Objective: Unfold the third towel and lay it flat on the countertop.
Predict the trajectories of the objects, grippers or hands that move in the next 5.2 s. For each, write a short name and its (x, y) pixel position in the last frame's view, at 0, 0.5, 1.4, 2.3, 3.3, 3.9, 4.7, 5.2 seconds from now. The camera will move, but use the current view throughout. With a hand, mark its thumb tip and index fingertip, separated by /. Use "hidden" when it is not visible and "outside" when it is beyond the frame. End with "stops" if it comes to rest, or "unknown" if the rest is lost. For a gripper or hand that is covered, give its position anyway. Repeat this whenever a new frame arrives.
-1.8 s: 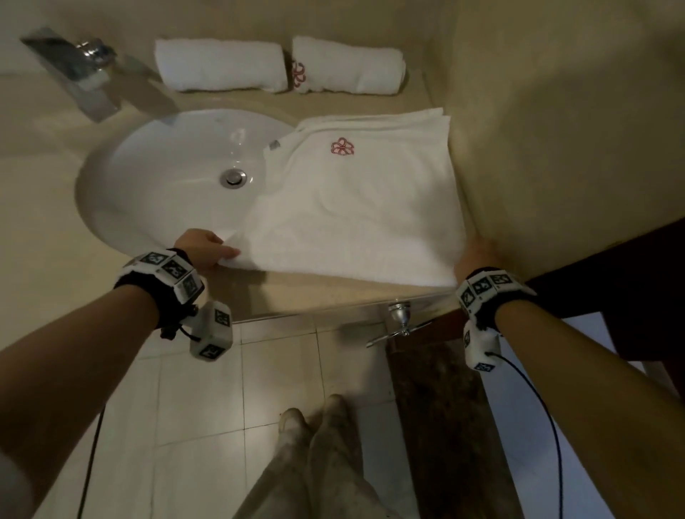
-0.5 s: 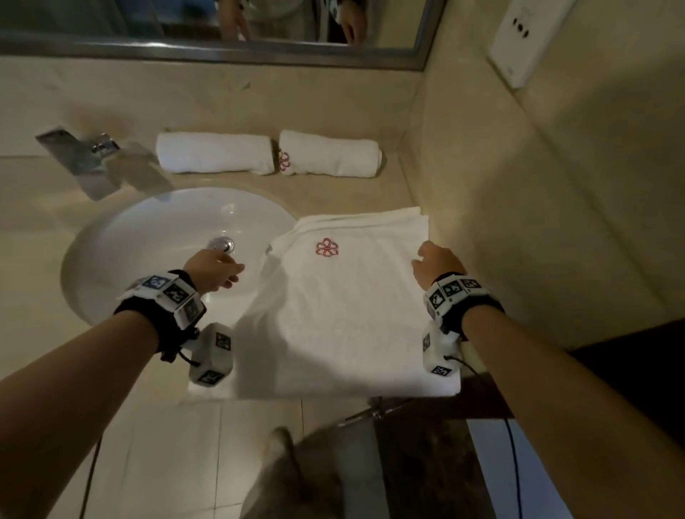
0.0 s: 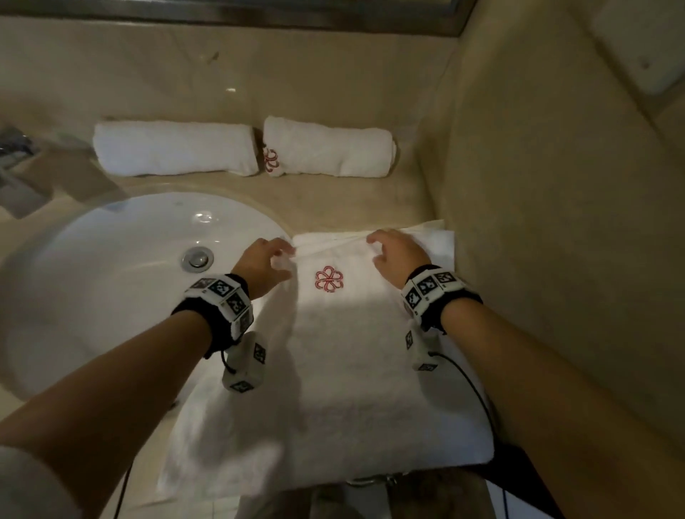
white towel with red flower logo: (337, 353) (336, 346) (342, 341) (339, 344) (340, 334) (334, 334) (329, 329) (329, 325)
left hand: (290, 274)/(289, 254) (275, 227)/(274, 227) (324, 234)/(330, 223) (275, 247)/(277, 221) (271, 248)/(267, 244) (251, 236)/(241, 250) (223, 254)/(235, 250) (212, 245)/(222, 247)
right hand: (379, 255)/(368, 242) (367, 242)/(360, 225) (389, 225)/(392, 224) (387, 222)/(392, 222) (395, 216)/(400, 215) (419, 216)/(416, 206) (408, 215)/(402, 211) (393, 193)/(395, 192)

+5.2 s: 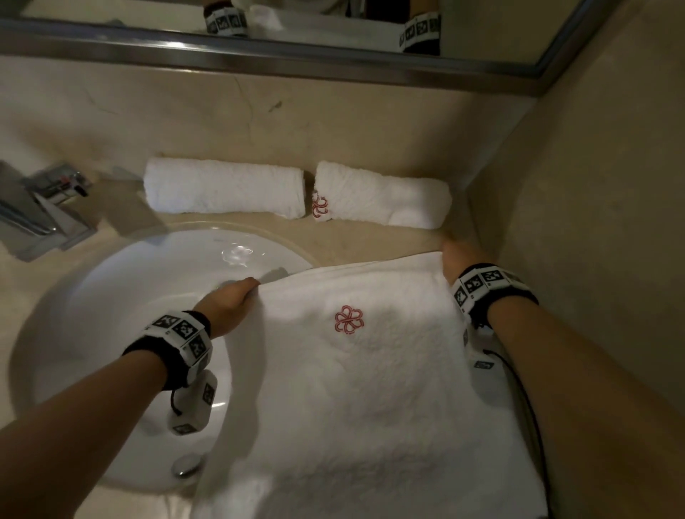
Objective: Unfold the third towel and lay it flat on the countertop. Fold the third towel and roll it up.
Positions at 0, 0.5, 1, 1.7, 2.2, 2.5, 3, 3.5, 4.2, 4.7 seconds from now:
white towel with red flower logo: (364, 385) (363, 393) (367, 396) (375, 428) (375, 463) (414, 491) (434, 443) (421, 438) (417, 430) (421, 431)
left hand: (250, 289)/(258, 289) (237, 307)/(235, 298) (236, 428)/(219, 432) outside/(200, 514) outside outside (420, 509)/(391, 463) (357, 478)/(362, 471) (377, 292)/(355, 271) (381, 291)/(377, 283)
right hand: (445, 248)/(445, 245) (427, 272)/(426, 252) (464, 395)/(471, 365) outside/(495, 471) outside/(390, 492) outside/(505, 512) outside/(528, 503) (507, 481)/(504, 458) (419, 323)/(425, 332) (398, 311)/(398, 301)

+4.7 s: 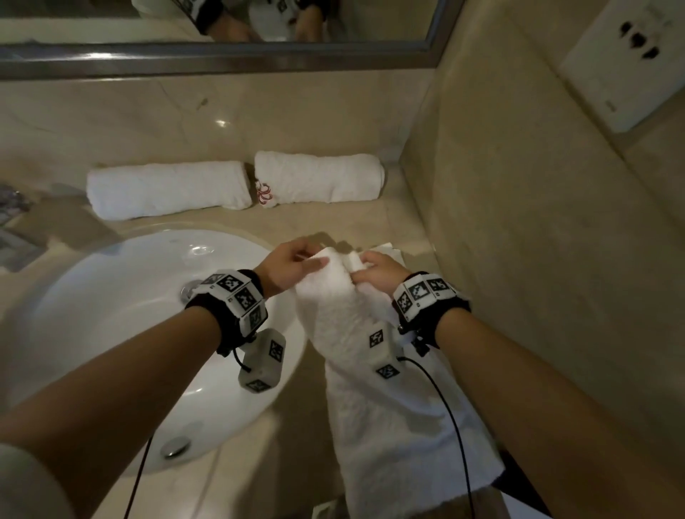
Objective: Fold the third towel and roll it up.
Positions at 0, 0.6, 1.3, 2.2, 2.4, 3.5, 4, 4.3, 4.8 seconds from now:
white towel with red flower logo: (383, 375) (392, 371) (379, 370) (380, 377) (379, 376) (378, 369) (382, 367) (381, 367) (376, 356)
left hand: (327, 258)/(323, 252) (365, 291)/(351, 274) (321, 268)/(314, 256) (321, 266)/(301, 271) (325, 269)/(305, 267) (318, 277)/(303, 273) (313, 277)/(306, 272) (316, 279)/(304, 275) (307, 264)/(287, 272)
right hand: (347, 274)/(347, 267) (411, 253)/(409, 247) (400, 268)/(394, 265) (390, 292)/(394, 295) (406, 282)/(403, 286) (385, 256)/(384, 250) (389, 252)/(387, 248) (388, 245)/(384, 243) (374, 241)/(376, 237)

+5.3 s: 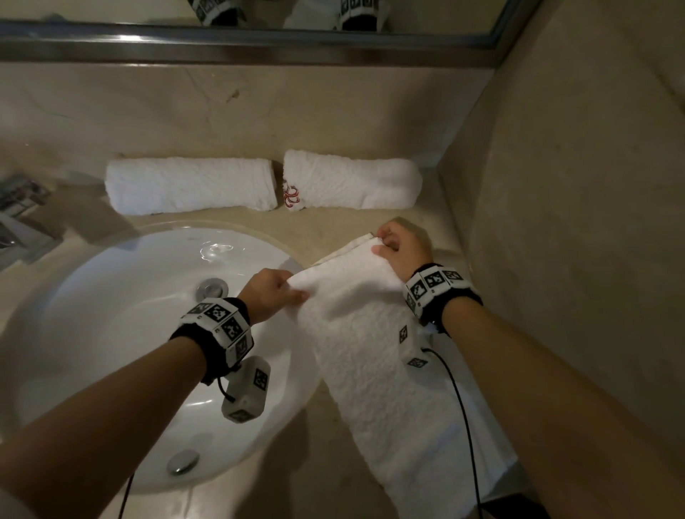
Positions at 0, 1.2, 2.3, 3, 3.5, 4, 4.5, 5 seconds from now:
white towel with red flower logo: (391, 375) (381, 361) (373, 368) hidden outside (400, 410) (390, 398) (386, 398)
left hand: (312, 294)/(297, 296) (291, 288)/(286, 282) (272, 260)/(259, 261) unknown
right hand: (372, 247)/(377, 239) (354, 238)/(354, 228) (423, 221)/(434, 210) unknown

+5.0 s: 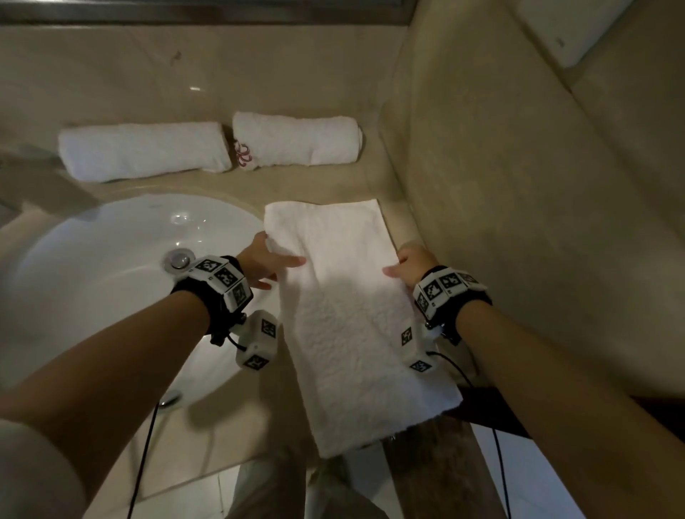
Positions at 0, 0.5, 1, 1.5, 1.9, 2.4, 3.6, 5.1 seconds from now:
white towel with red flower logo: (348, 321) (352, 316) (351, 317) (357, 330) (356, 336) (359, 333) (357, 330) (348, 319)
left hand: (310, 258)/(288, 242) (308, 262)/(270, 245) (297, 261)/(262, 246) (306, 327)/(287, 309) (340, 435)/(333, 427) (342, 442)/(335, 403) (338, 432)/(335, 410) (290, 378)/(285, 366)
right hand: (381, 268)/(395, 272) (395, 268)/(404, 275) (399, 277)/(409, 270) (404, 345)/(414, 345) (402, 427)/(397, 381) (433, 406)/(415, 392) (405, 422)/(412, 373) (411, 367)/(410, 346)

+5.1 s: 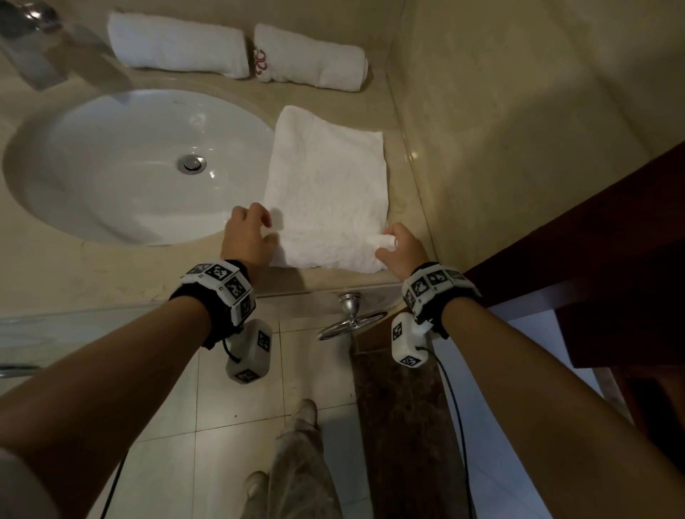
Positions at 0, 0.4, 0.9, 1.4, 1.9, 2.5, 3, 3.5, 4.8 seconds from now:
white towel with red flower logo: (327, 195) (326, 194) (328, 192) (328, 191) (322, 203) (325, 203) (320, 210) (330, 218) (323, 200)
left hand: (269, 232)/(266, 225) (306, 260)/(293, 242) (297, 246)/(292, 232) (295, 231)/(299, 221) (291, 227)/(287, 225) (298, 262)/(293, 230) (305, 232)/(304, 213) (301, 230)/(288, 227) (300, 207)/(301, 178)
right hand: (378, 250)/(381, 237) (373, 269)/(359, 256) (370, 237)/(376, 242) (352, 281)/(356, 253) (353, 243)/(355, 239) (351, 229)/(359, 226) (343, 254)/(348, 228) (340, 225)/(346, 227) (344, 187)/(345, 175)

